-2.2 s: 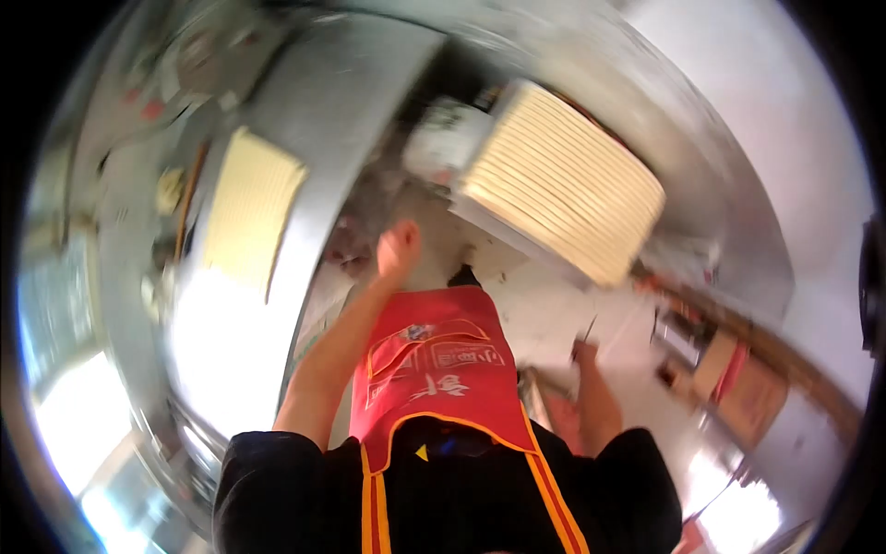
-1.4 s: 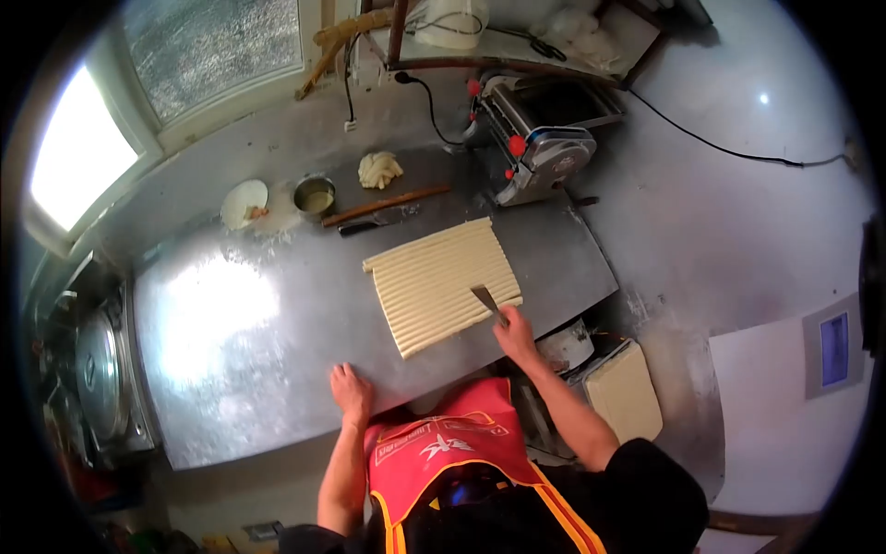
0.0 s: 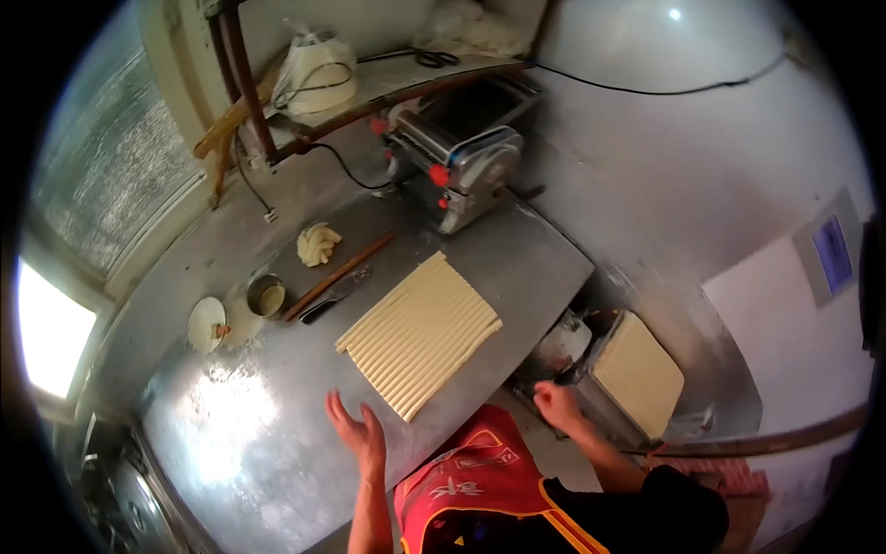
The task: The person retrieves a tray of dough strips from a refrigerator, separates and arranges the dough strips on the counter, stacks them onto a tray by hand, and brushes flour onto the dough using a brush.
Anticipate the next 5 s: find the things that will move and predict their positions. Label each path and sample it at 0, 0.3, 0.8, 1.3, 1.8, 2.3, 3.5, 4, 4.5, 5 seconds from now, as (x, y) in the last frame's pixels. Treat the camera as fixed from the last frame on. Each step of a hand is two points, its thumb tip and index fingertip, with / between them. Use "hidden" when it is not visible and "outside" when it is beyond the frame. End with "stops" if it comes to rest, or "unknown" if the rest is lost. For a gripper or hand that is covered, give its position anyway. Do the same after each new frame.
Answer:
left hand: (361, 411)/(335, 394) (328, 502)/(167, 522) unknown
right hand: (536, 396)/(537, 387) (675, 395)/(699, 375) unknown

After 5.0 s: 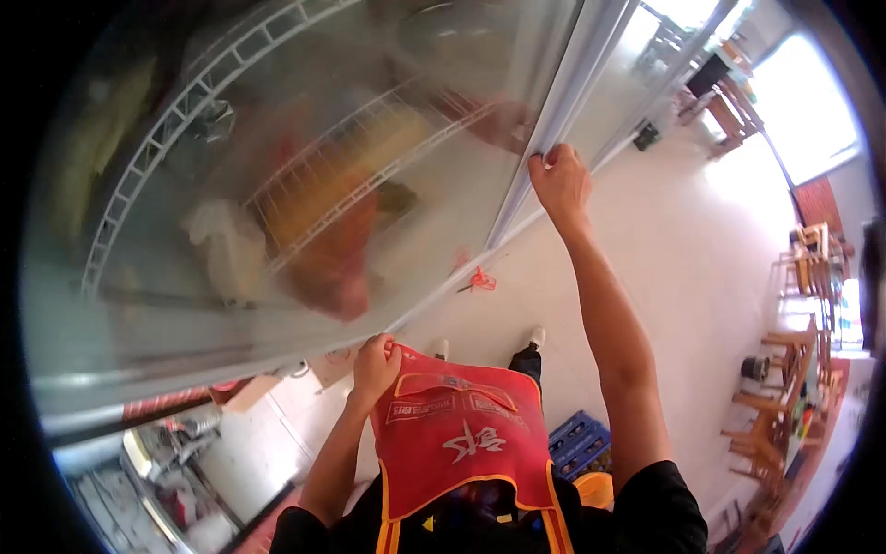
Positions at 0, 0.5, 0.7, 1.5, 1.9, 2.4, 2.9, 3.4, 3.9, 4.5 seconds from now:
glass refrigerator door: (305, 187) (341, 193) (343, 284) (332, 504) (312, 504) (284, 494) stops
metal tray of dough strips: (339, 187) (339, 187) (339, 187) (339, 187) (339, 187) (357, 190) (356, 187) (378, 206) (370, 195) (376, 213)
yellow plastic sheet: (339, 180) (339, 180) (339, 180) (339, 180) (339, 180) (357, 187) (354, 182) (369, 200) (362, 192) (373, 210)
left hand: (398, 350)/(394, 342) (532, 361)/(517, 347) (562, 382)/(547, 366) (471, 514)/(461, 519) (462, 516)/(464, 510) (313, 289)/(309, 297) (309, 292)/(304, 289) (349, 321)/(338, 312) (306, 311)/(303, 312) (309, 327)/(310, 327)
right hand: (537, 161)/(548, 158) (565, 242)/(569, 209) (589, 336)/(595, 297) (496, 256)/(488, 235) (463, 195)/(462, 189) (472, 186)/(478, 171) (460, 164)/(463, 164) (491, 173)/(485, 175) (457, 158)/(460, 167) (476, 215)/(477, 225)

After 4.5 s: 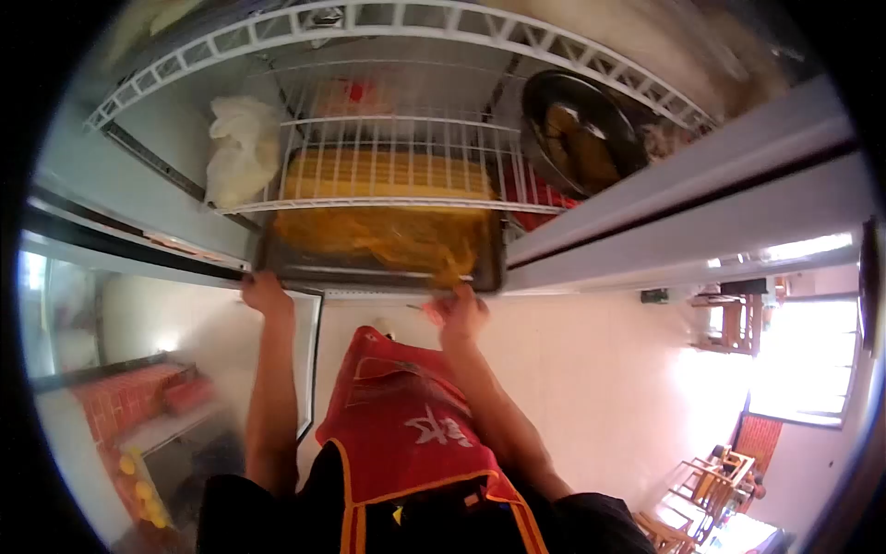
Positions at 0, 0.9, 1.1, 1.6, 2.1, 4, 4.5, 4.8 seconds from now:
metal tray of dough strips: (383, 222) (385, 294) (388, 296) (377, 382) (296, 528) (151, 318) (105, 259) (78, 251)
yellow plastic sheet: (383, 212) (385, 282) (389, 286) (378, 361) (294, 515) (185, 298) (132, 242) (101, 236)
left hand: (262, 270)/(263, 272) (279, 359)/(269, 347) (282, 328)/(278, 327) (313, 463)/(312, 458) outside (105, 313)/(109, 306) (74, 288)/(77, 287) (61, 289)/(64, 288)
right hand: (462, 285)/(456, 293) (494, 318)/(504, 330) (493, 297)/(499, 309) (473, 347)/(480, 346) (301, 468)/(316, 469) (198, 393)/(194, 364) (122, 232)/(131, 230) (84, 213)/(89, 211)

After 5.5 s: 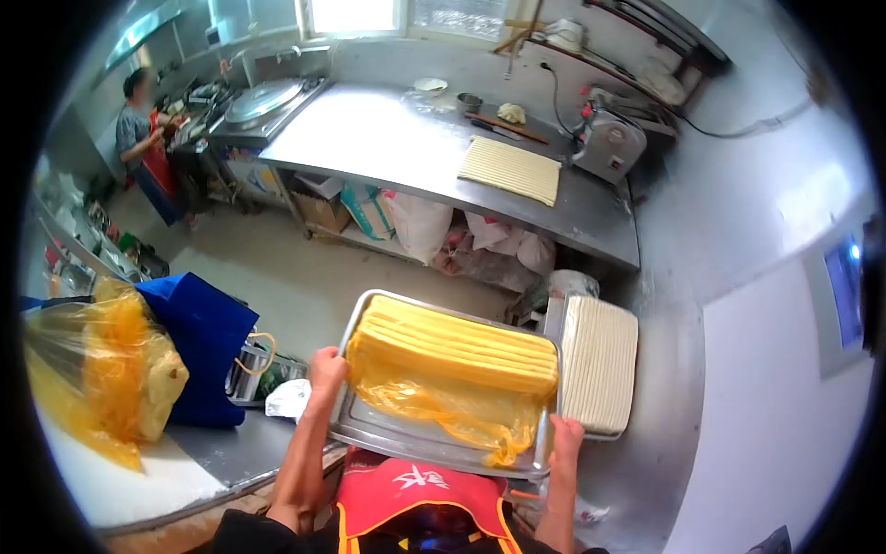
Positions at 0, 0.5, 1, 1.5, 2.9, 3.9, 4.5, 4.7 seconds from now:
metal tray of dough strips: (447, 385) (401, 231) (377, 182) (367, 148) stops
yellow plastic sheet: (450, 374) (396, 213) (373, 166) (364, 134) (351, 113) (378, 104) stops
left hand: (341, 364)/(343, 361) (321, 245)/(323, 247) (309, 205)/(309, 208) (323, 172)/(320, 173) (307, 141)/(305, 140) (458, 187)/(455, 190) (479, 187)/(483, 183) (481, 188)/(484, 182)
right hand: (553, 417)/(553, 427) (489, 224)/(491, 232) (437, 158)/(439, 162) (418, 126)/(422, 127) (382, 98)/(382, 97) (542, 207)/(544, 213) (518, 199)/(517, 194) (516, 199)/(515, 195)

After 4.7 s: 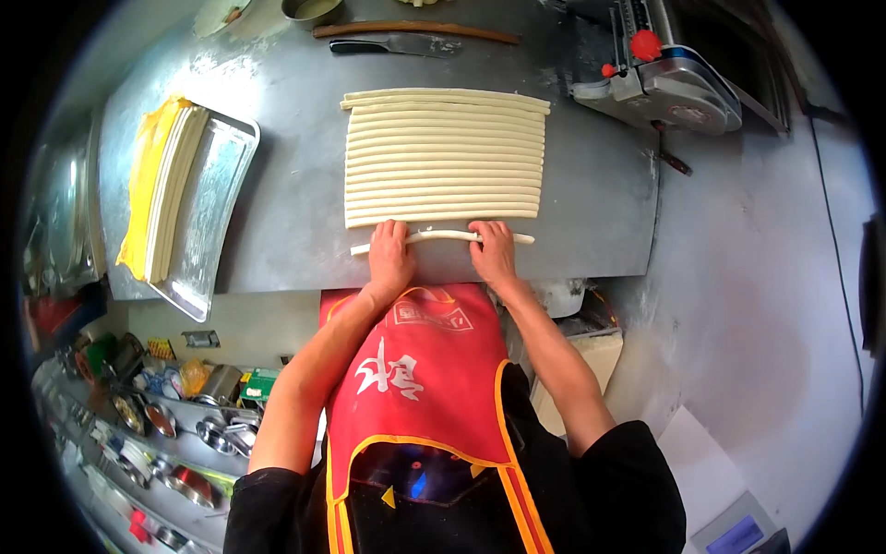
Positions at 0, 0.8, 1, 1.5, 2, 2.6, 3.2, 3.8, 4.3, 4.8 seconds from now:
left hand: (406, 243)/(408, 231) (415, 240)/(419, 228) (415, 243)/(421, 228) (354, 247)/(352, 230) (355, 248)/(354, 241) (352, 246)/(349, 230) (380, 245)/(377, 213) (404, 242)/(409, 214) (403, 241)/(412, 216) (370, 244)/(372, 222)
right hand: (474, 240)/(472, 230) (475, 238)/(473, 223) (457, 239)/(455, 223) (533, 238)/(533, 223) (528, 243)/(526, 236) (510, 237)/(510, 223) (508, 236)/(511, 205) (452, 236)/(455, 211) (447, 239)/(444, 216) (515, 242)/(518, 219)

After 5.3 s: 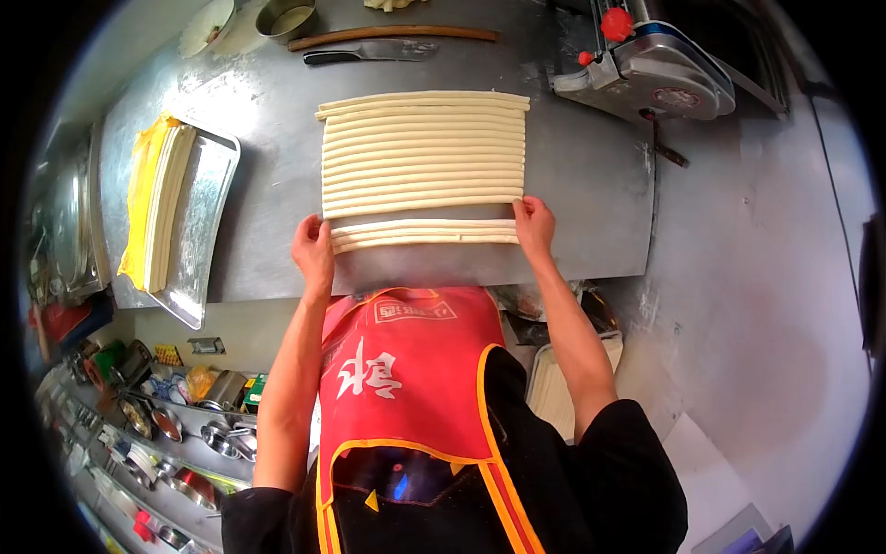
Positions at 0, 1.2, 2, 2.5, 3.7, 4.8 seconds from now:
left hand: (329, 227)/(322, 217) (376, 220)/(378, 212) (376, 219)/(375, 208) (368, 214)/(366, 205) (327, 217)/(325, 210) (344, 204)/(345, 196)
right hand: (516, 200)/(526, 196) (445, 213)/(446, 203) (450, 215)/(451, 203) (445, 206)/(452, 198) (503, 212)/(501, 203) (473, 191)/(475, 180)

